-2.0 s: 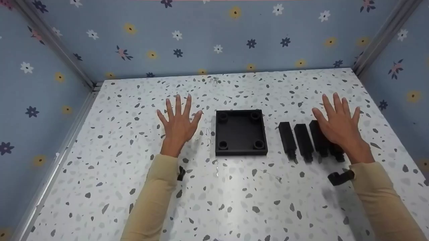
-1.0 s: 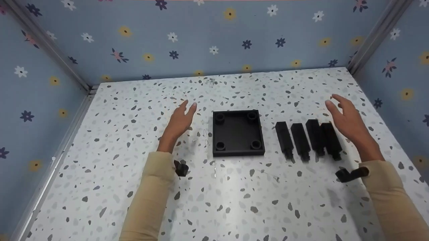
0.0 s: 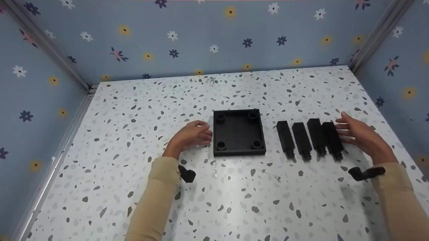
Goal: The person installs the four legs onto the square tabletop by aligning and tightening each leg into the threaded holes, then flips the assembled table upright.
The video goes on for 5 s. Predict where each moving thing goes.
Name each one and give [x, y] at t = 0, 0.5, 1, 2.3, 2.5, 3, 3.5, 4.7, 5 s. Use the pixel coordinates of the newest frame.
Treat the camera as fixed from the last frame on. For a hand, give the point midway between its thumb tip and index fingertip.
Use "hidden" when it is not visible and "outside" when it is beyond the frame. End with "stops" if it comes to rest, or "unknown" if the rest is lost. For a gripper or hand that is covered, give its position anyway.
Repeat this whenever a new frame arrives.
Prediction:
black square table leg with threaded end: [332, 139] [332, 139] [333, 140] [335, 137] [335, 135] [324, 127] [311, 119] [262, 108] [258, 107]
left hand: [204, 123] [210, 131] stops
right hand: [333, 113] [327, 120] [323, 123] [329, 120] [329, 117] [321, 107] [305, 99] [262, 93] [257, 94]

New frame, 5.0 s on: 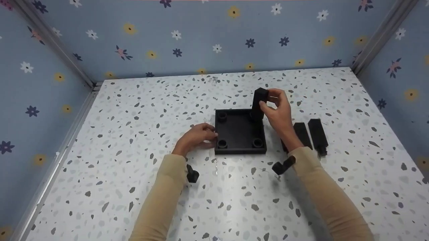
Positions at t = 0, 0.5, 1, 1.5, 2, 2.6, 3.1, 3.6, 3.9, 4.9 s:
black square table leg with threaded end: [259, 106] [249, 105] [238, 102] [232, 101] [227, 101] [224, 103] stops
right hand: [259, 94] [249, 93] [238, 90] [232, 90] [227, 90] [223, 91] [221, 94] [221, 92] [222, 90] [218, 91]

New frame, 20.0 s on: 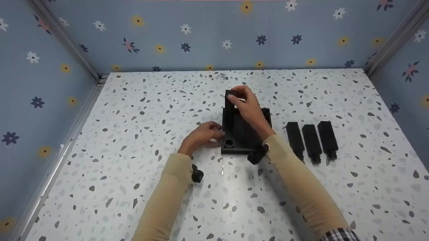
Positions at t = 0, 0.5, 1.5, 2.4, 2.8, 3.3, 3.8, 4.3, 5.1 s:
right hand: [225, 90] [223, 90] [226, 90] [247, 92] [257, 95] [272, 100] [282, 104] [296, 108] [309, 112]

